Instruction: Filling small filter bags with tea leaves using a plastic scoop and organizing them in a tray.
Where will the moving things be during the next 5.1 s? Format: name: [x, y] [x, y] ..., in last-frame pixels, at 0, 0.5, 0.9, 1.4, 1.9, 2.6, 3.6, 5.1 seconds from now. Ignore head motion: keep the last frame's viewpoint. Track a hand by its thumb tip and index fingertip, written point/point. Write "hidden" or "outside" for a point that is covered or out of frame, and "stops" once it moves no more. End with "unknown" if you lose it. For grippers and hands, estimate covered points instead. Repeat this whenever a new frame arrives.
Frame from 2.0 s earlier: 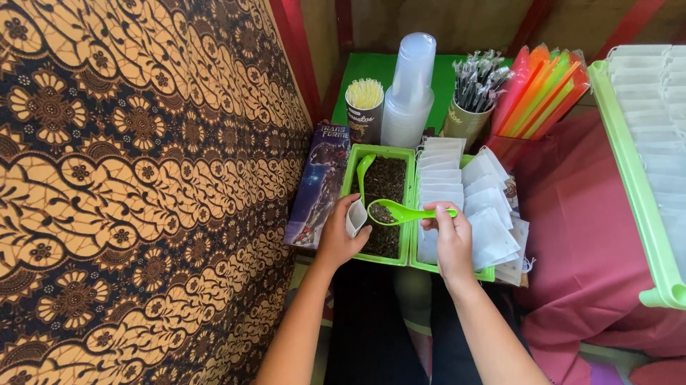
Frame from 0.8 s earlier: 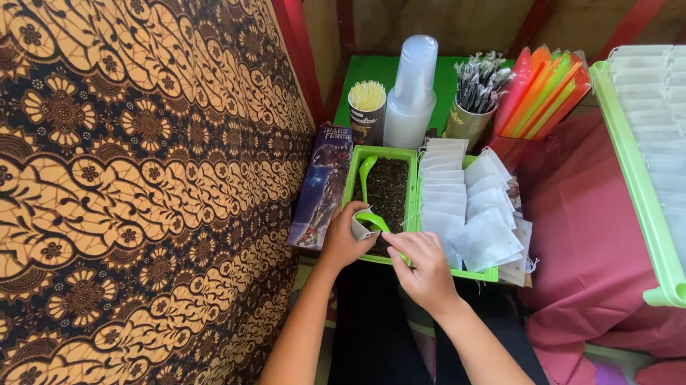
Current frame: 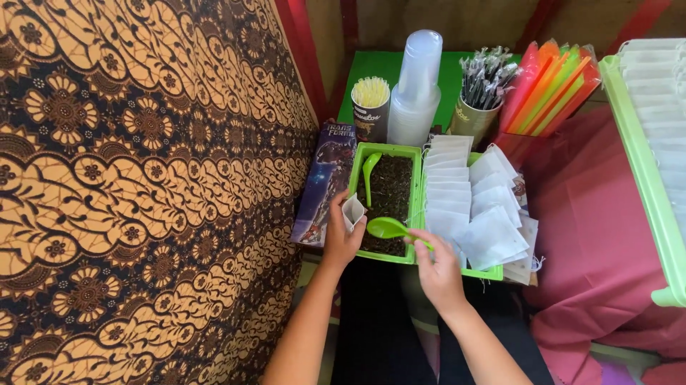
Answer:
green plastic scoop: [398, 230] [388, 227] [389, 228] [390, 229] [397, 232] [400, 221] [393, 206] [389, 218]
white filter bag: [353, 212] [345, 212] [346, 211] [348, 213] [355, 216] [352, 214] [360, 220] [338, 210]
left hand: [361, 219]/[348, 193] [355, 215]/[336, 190] [356, 217]/[336, 190] [360, 220]/[339, 191] [370, 225]/[346, 193] [366, 225]/[342, 191] [373, 231]/[359, 197] [343, 214]/[338, 194]
right hand: [418, 242]/[408, 230] [397, 250]/[389, 239] [398, 244]/[392, 236] [400, 239]/[393, 231] [415, 231]/[403, 228] [432, 217]/[418, 215] [420, 200]/[406, 201] [391, 236]/[385, 227]

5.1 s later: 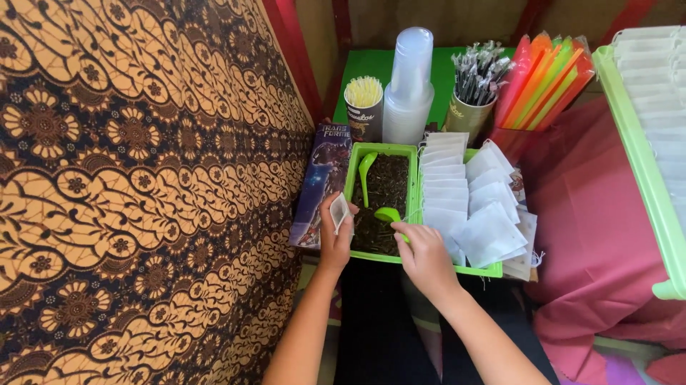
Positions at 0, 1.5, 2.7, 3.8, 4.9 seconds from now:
green plastic scoop: [393, 218] [403, 219] [370, 214] [386, 230] [376, 221]
white filter bag: [340, 212] [349, 217] [356, 222] [349, 219] [437, 214]
left hand: [346, 216]/[339, 196] [361, 224]/[343, 197] [366, 230]/[357, 197] [350, 209]/[347, 203] [428, 216]/[423, 223]
right hand: [396, 237]/[389, 228] [430, 218]/[418, 218] [375, 227]/[370, 223] [404, 257]/[399, 247] [431, 216]/[433, 213]

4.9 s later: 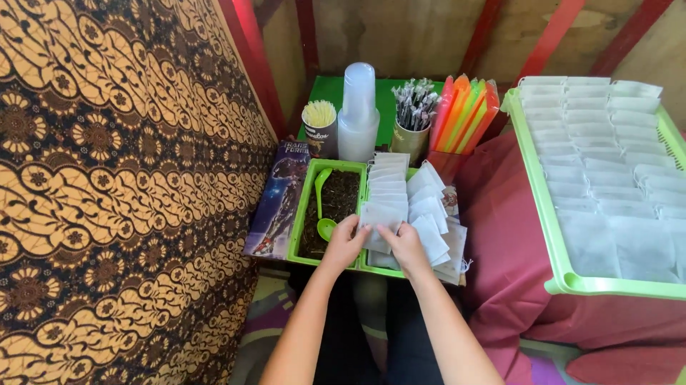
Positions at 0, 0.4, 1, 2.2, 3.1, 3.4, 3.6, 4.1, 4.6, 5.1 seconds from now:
white filter bag: [381, 222] [374, 226] [371, 235] [377, 233] [416, 228] [399, 242] [402, 240] [402, 240] hidden hidden
left hand: [372, 224]/[368, 231] [364, 223]/[364, 227] [359, 221]/[361, 225] [369, 228]/[357, 216] [364, 226]/[355, 204] [374, 233]/[371, 209] [371, 229]/[370, 214] [399, 254]/[391, 249] [402, 237]/[407, 215] [401, 238]/[401, 238]
right hand: [375, 225]/[378, 222] [366, 238]/[377, 221] [370, 232]/[371, 223] [373, 231]/[375, 220] [429, 232]/[443, 208] [404, 241]/[419, 208] [409, 246]/[423, 218] [413, 264]/[414, 252] [429, 264]/[439, 243] [420, 267]/[446, 243]

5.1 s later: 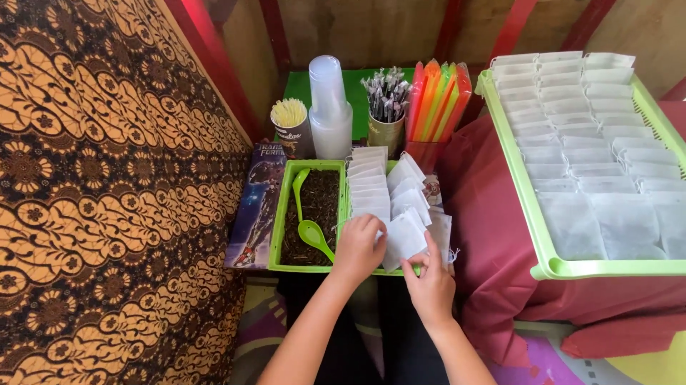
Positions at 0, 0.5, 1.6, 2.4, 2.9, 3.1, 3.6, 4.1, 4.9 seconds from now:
white filter bag: hidden hidden hidden [438, 253] [440, 249] [434, 241] [361, 244] [357, 245] [356, 241]
left hand: [381, 235]/[381, 235] [391, 263]/[386, 265] [366, 266]/[348, 241] [367, 267]/[349, 244] [365, 267]/[349, 245] [367, 269]/[350, 244] [364, 256]/[352, 219] [364, 253]/[355, 224] [351, 251]/[345, 228]
right hand: [404, 262]/[428, 234] [444, 259]/[457, 240] [434, 254]/[434, 255] [436, 258]/[434, 258] [456, 241]/[452, 238] [439, 244]/[437, 240] [372, 244]/[370, 234] [370, 237]/[361, 234] [370, 242]/[371, 242]

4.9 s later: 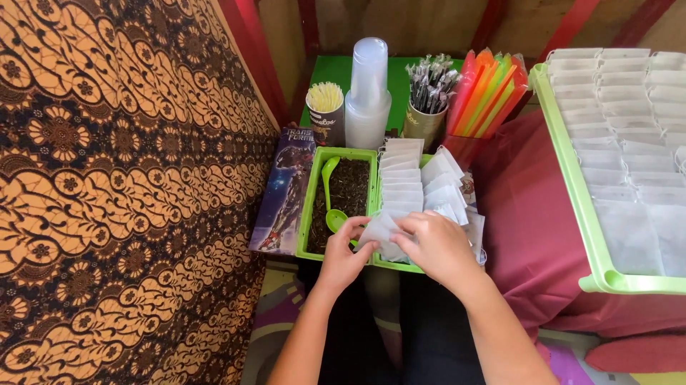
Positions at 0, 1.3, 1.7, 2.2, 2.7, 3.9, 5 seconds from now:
green plastic scoop: [338, 222] [338, 222] [338, 222] [338, 222] [346, 234] [365, 213] [345, 206]
white filter bag: [382, 234] [375, 195] [355, 206] [333, 227] [317, 221] [321, 219] [328, 216]
left hand: [376, 244]/[371, 220] [355, 240]/[340, 212] [362, 250]/[330, 207] [348, 237]/[325, 201] [329, 231]/[300, 204] [336, 233]/[309, 200] [345, 229]/[319, 193]
right hand: [398, 237]/[399, 237] [381, 212]/[392, 217] [361, 216]/[373, 228] [344, 234]/[342, 221] [355, 250]/[359, 240] [402, 201]/[389, 204] [369, 225]/[359, 214]

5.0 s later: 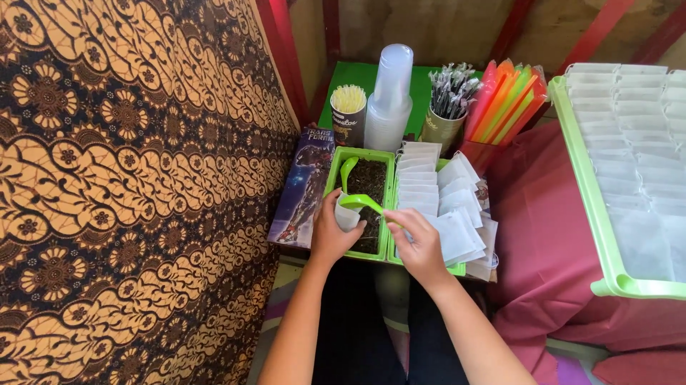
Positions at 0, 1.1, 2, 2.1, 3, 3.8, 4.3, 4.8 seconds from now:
green plastic scoop: [368, 202] [375, 218] [364, 204] [355, 202] [371, 221] [380, 205] [357, 205] [374, 202]
left hand: [362, 227]/[338, 192] [357, 221]/[319, 193] [361, 226]/[330, 191] [361, 224]/[329, 189] [361, 226]/[320, 193] stops
right hand: [388, 223]/[380, 212] [400, 215]/[394, 212] [387, 210]/[385, 201] [372, 226]/[365, 216] [380, 229]/[376, 222] [412, 205]/[407, 200] [370, 223]/[368, 213] [396, 219]/[396, 210]

